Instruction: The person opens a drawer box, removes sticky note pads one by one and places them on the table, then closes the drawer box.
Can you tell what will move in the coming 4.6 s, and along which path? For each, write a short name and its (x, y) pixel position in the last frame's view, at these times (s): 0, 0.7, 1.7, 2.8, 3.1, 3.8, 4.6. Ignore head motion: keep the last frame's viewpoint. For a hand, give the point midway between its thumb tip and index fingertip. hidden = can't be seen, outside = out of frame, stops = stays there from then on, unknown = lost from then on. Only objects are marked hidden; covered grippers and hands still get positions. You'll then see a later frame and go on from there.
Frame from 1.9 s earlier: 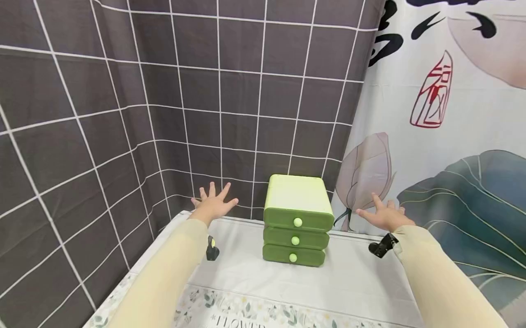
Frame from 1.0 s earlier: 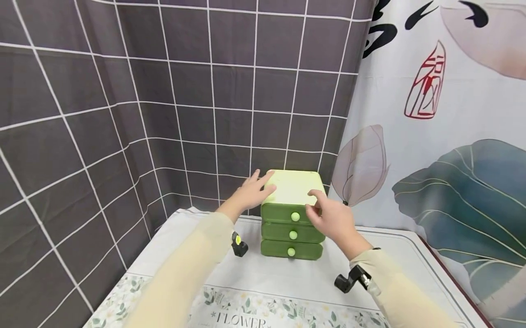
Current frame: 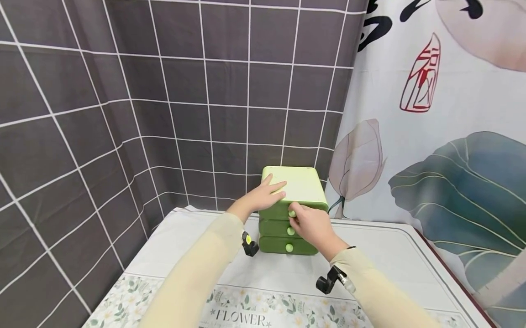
green drawer with round knob: (291, 211) (291, 211) (292, 219) (292, 228) (292, 232) (292, 238) (294, 239)
right hand: (295, 215) (297, 215) (298, 223) (299, 235) (299, 240) (300, 246) (297, 249)

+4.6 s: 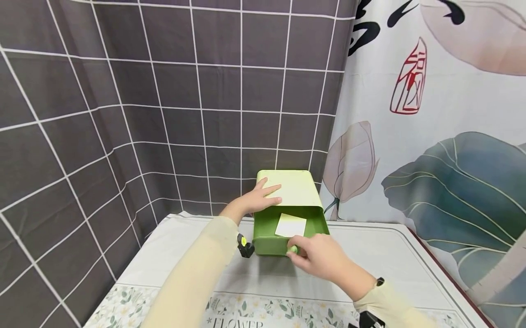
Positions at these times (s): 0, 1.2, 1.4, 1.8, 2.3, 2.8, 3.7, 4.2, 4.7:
yellow sticky note pad: (290, 226) (286, 226) (287, 226) (288, 223) (288, 218) (294, 214) (319, 195) (334, 193) (340, 207)
right hand: (293, 252) (293, 233) (293, 234) (297, 232) (294, 222) (299, 215) (329, 193) (344, 193) (350, 207)

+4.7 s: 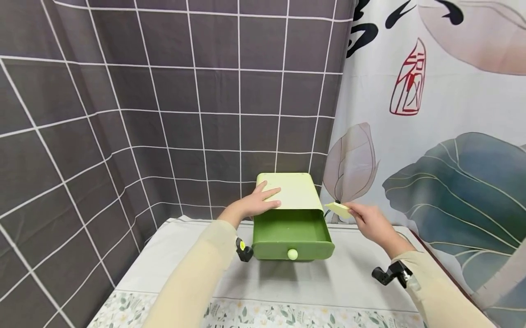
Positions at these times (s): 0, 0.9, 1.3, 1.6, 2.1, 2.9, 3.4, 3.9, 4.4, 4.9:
green drawer with round knob: (293, 248) (293, 248) (293, 248) (293, 248) (293, 248) (293, 248) (293, 247) (293, 248) (292, 241) (292, 236)
yellow sticky note pad: (339, 210) (343, 239) (342, 249) (341, 253) (342, 253) (351, 254) stops
right hand: (350, 209) (350, 240) (348, 249) (346, 255) (345, 260) (345, 234) (334, 229) (331, 230) (329, 226) (327, 225)

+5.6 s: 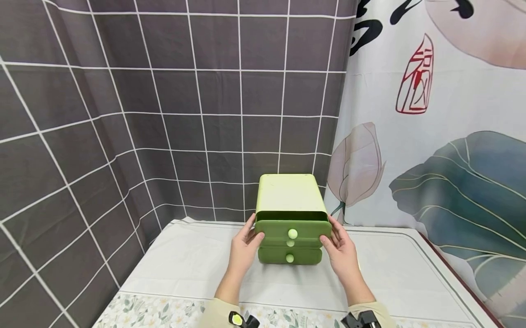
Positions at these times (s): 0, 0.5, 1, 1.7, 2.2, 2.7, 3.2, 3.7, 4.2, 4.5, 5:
green drawer with round knob: (293, 231) (292, 229) (291, 227) (292, 221) stops
left hand: (262, 225) (262, 224) (269, 230) (272, 233) (272, 233) (264, 237) (266, 243) stops
right hand: (329, 227) (328, 227) (317, 237) (317, 237) (318, 235) (315, 239) (293, 251) (293, 248) (292, 249) stops

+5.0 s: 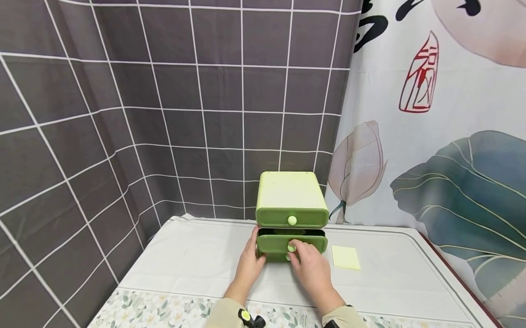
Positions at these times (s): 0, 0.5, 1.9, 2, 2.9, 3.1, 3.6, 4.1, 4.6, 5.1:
green drawer with round knob: (291, 243) (291, 246) (290, 253) (291, 253) (291, 258) (291, 260) stops
right hand: (293, 251) (294, 254) (293, 261) (293, 262) (293, 268) (294, 269) (293, 271) (289, 241) (279, 242) (284, 242)

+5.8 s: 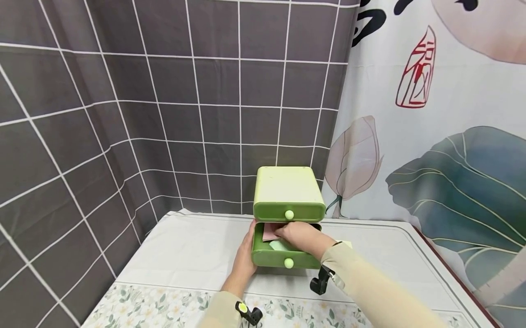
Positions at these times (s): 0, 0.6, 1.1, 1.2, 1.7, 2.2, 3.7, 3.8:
pink sticky note pad: (272, 232) (274, 234) (288, 226) (294, 224) (329, 222) (343, 232) (340, 247) (340, 247)
right hand: (286, 239) (284, 232) (304, 224) (311, 222) (348, 223) (360, 236) (359, 251) (357, 246)

